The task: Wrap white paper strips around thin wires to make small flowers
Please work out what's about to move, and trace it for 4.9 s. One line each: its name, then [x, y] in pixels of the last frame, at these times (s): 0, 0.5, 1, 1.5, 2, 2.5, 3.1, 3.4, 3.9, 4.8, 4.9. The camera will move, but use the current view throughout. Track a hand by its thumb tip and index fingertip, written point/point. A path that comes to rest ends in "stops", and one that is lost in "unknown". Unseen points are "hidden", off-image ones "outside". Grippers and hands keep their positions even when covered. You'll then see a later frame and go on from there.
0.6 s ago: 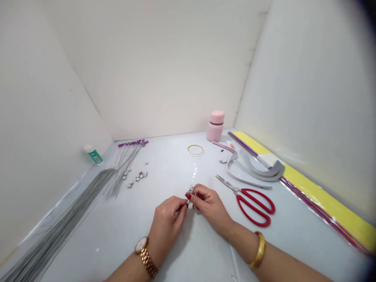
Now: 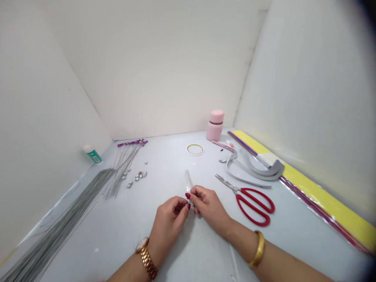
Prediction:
left hand: [187, 205]/[192, 209] [190, 201]/[192, 212] [187, 204]/[192, 211] [189, 203]/[191, 208] [193, 203]/[193, 211] [191, 203]/[194, 206] [189, 203]/[194, 211] [188, 200]/[194, 206] [190, 202]/[195, 208] [186, 198]/[186, 198] [185, 198]/[186, 202]
right hand: [188, 193]/[193, 203] [189, 194]/[192, 204] [188, 193]/[192, 204] [190, 190]/[192, 200] [187, 194]/[190, 206] [188, 192]/[189, 198] [188, 191]/[191, 199] [190, 190]/[192, 199] [188, 192]/[191, 202] [185, 199]/[187, 207] [184, 201]/[186, 209]

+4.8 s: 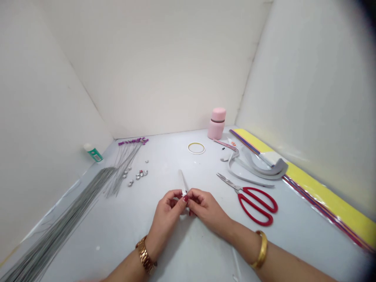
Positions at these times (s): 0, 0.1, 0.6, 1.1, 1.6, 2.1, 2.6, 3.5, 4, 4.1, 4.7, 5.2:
silver-white paper strip: [184, 192] [183, 192] [177, 194] [182, 196] [182, 197] [181, 199] [184, 197] stops
left hand: [186, 197]/[187, 197] [186, 197]/[186, 201] [180, 193]/[181, 201] [179, 192]/[181, 197] [182, 199]/[187, 198] [183, 201]/[186, 194] [183, 196]/[186, 196] [183, 200]/[188, 195] [184, 196]/[187, 197] [184, 195]/[186, 198] [185, 196]/[182, 203] [185, 197]/[188, 198]
right hand: [185, 198]/[188, 206] [185, 200]/[187, 208] [185, 196]/[187, 205] [187, 193]/[189, 198] [187, 196]/[188, 200] [189, 190]/[190, 201] [188, 196]/[188, 201] [188, 193]/[188, 201] [189, 197]/[188, 204] [190, 198]/[188, 205] [188, 197]/[190, 203] [187, 196]/[189, 203]

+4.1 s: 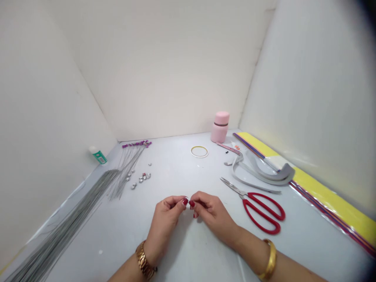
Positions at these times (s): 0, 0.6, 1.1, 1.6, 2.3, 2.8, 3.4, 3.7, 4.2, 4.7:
silver-white paper strip: [188, 203] [188, 204] [188, 203] [189, 202] [188, 205] [186, 195] [186, 199] [185, 200] stops
left hand: [187, 200]/[189, 202] [188, 200]/[185, 207] [188, 201]/[192, 202] [191, 202]/[192, 203] [186, 199]/[186, 208] [177, 200]/[178, 197] [189, 202]/[190, 211] [190, 200]/[192, 209] [189, 200]/[190, 207] [188, 200]/[189, 210]
right hand: [193, 203]/[191, 210] [192, 201]/[193, 208] [190, 200]/[192, 208] [192, 197]/[194, 205] [191, 201]/[192, 207] [197, 189]/[197, 198] [190, 200]/[190, 210] [193, 195]/[190, 211] [190, 199]/[191, 212] [191, 204]/[189, 214]

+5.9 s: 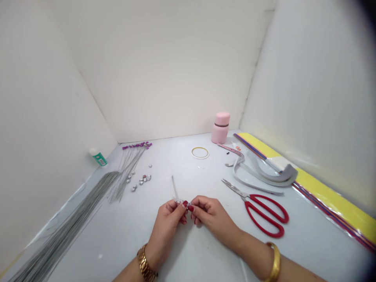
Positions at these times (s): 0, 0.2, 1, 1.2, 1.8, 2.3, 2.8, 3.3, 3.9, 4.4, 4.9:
silver-white paper strip: [183, 202] [183, 202] [184, 202] [184, 202] [190, 202] [193, 205] [195, 203] [188, 206] [188, 206] [194, 215] [195, 212]
left hand: [187, 202]/[187, 216] [190, 203]/[188, 216] [186, 201]/[186, 216] [187, 201]/[186, 217] [187, 206]/[194, 204] [190, 209]/[193, 210] [188, 205]/[191, 209] [185, 202]/[188, 210] [186, 202]/[188, 210] [185, 205]/[189, 210] [187, 204]/[188, 200]
right hand: [191, 206]/[192, 215] [190, 205]/[191, 214] [190, 208]/[191, 215] [189, 208]/[191, 214] [191, 205]/[189, 211] [196, 207]/[190, 211] [196, 206]/[191, 201] [191, 206]/[190, 211] [189, 208]/[189, 213] [190, 206]/[188, 213] [191, 202]/[189, 207]

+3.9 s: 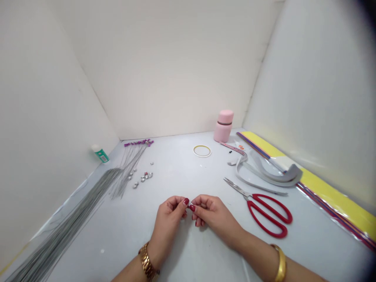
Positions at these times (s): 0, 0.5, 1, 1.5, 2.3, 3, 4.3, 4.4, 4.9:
silver-white paper strip: [190, 204] [196, 214] [197, 210] [197, 212] [194, 215] [189, 213] [191, 210] [191, 211] [195, 212]
left hand: [188, 200]/[190, 208] [187, 203]/[191, 208] [188, 203]/[190, 198] [190, 200]/[193, 205] [190, 201]/[194, 206] [188, 202]/[192, 205] [188, 199]/[192, 201] stops

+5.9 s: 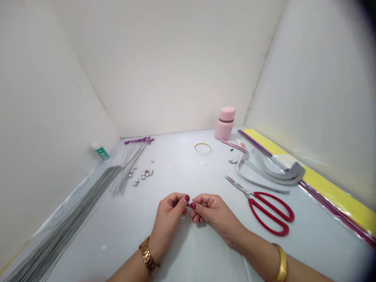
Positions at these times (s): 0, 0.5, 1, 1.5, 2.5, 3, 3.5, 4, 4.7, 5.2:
silver-white paper strip: [190, 204] [190, 202] [193, 200] [194, 203] [195, 208] [197, 207] [197, 210] [190, 205] [191, 201] [201, 217]
left hand: [189, 196]/[191, 204] [188, 197]/[190, 202] [190, 205]/[196, 202] [190, 200]/[192, 203] [188, 200]/[190, 202] [189, 204]/[197, 199] [192, 201]/[194, 204] [187, 198]/[189, 200] [190, 200]/[191, 200] [188, 203]/[194, 204]
right hand: [191, 203]/[190, 210] [192, 203]/[191, 210] [192, 202]/[191, 205] [192, 203]/[192, 208] [192, 202]/[192, 208] [194, 197]/[191, 201] [194, 197]/[194, 206] [192, 203]/[190, 208] [192, 201]/[193, 207] [192, 202]/[191, 203]

